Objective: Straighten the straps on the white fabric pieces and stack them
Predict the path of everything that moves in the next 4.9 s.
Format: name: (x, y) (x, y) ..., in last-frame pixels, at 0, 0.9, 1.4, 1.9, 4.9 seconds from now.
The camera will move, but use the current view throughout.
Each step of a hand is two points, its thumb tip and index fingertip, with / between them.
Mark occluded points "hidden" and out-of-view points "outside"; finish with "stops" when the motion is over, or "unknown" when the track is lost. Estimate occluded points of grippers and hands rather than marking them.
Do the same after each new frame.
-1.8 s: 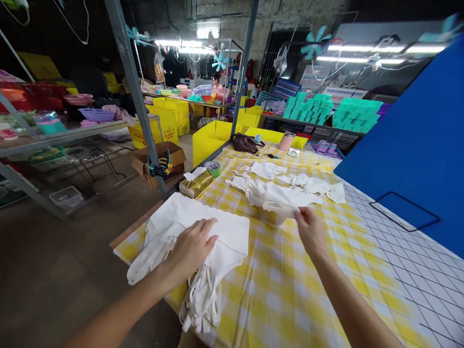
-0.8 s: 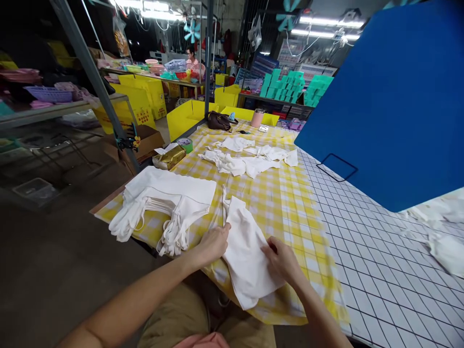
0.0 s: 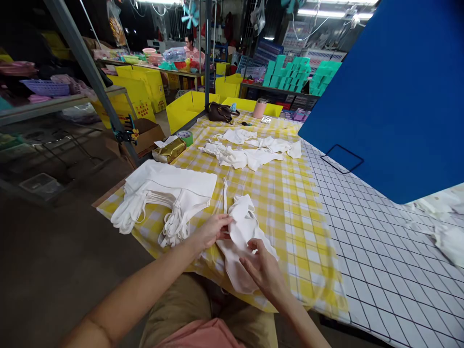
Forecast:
white fabric piece with straps: (244, 242) (240, 251) (276, 222) (258, 240) (264, 241)
left hand: (235, 218)/(234, 222) (223, 216)/(228, 215) (231, 162)/(235, 166) (208, 183)/(213, 189) (231, 220)/(240, 227)
right hand: (243, 257)/(246, 250) (264, 263)/(269, 275) (310, 255)/(308, 253) (298, 276)/(296, 274) (289, 199)/(273, 214)

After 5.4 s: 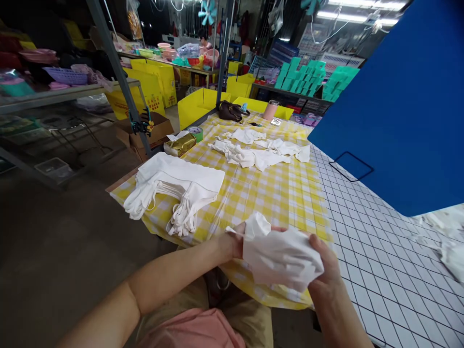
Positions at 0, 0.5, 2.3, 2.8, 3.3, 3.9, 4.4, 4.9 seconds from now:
white fabric piece with straps: (281, 256) (276, 240) (263, 289) (272, 311) (254, 294) (246, 273) (268, 235) (282, 220)
left hand: (268, 222)/(279, 230) (252, 209)/(256, 212) (264, 251)/(265, 271) (281, 343)/outside outside (229, 271)/(214, 272) (235, 221)/(223, 223) (234, 193)/(228, 196)
right hand: (304, 237)/(286, 246) (310, 229)/(307, 226) (274, 259)/(266, 257) (261, 257)/(254, 257) unknown

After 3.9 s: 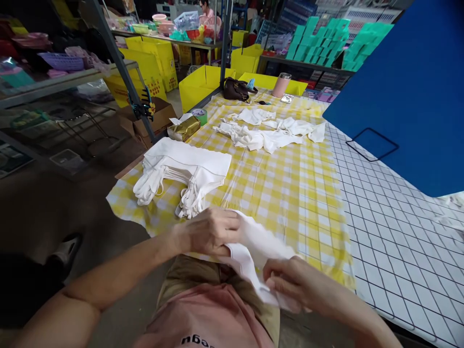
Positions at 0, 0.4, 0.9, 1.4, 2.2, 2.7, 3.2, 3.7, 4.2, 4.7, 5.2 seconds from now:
white fabric piece with straps: (257, 251) (279, 216) (295, 201) (360, 200) (303, 179) hidden (284, 205) (278, 196) stops
left hand: (240, 250)/(225, 251) (244, 203)/(232, 205) (243, 174)/(237, 178) (265, 128)/(234, 135) (253, 152)/(247, 152) unknown
right hand: (268, 278)/(269, 288) (301, 222)/(302, 224) (348, 207)/(341, 206) (459, 158)/(433, 164) (367, 178)/(364, 168) unknown

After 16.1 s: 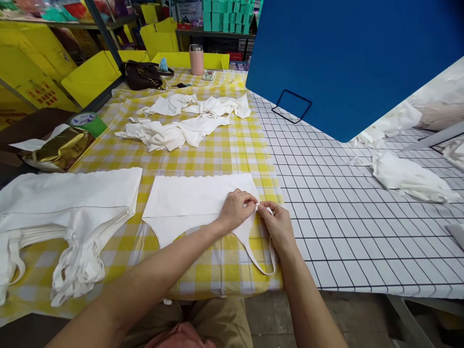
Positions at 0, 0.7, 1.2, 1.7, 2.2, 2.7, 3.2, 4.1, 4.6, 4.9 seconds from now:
left hand: (252, 203)/(258, 206) (253, 202)/(258, 206) (254, 202)/(257, 207) (252, 204)/(256, 205) (254, 205)/(255, 209) (253, 205)/(254, 210) (250, 205)/(251, 212) (250, 198)/(250, 205) outside (299, 280)/(301, 281)
right hand: (258, 205)/(257, 209) (258, 206)/(258, 209) (258, 205)/(258, 208) (258, 204)/(257, 208) (259, 205)/(258, 208) (260, 205)/(257, 208) (258, 206)/(255, 209) (262, 205)/(259, 208) (261, 203)/(260, 207) (267, 204)/(264, 208)

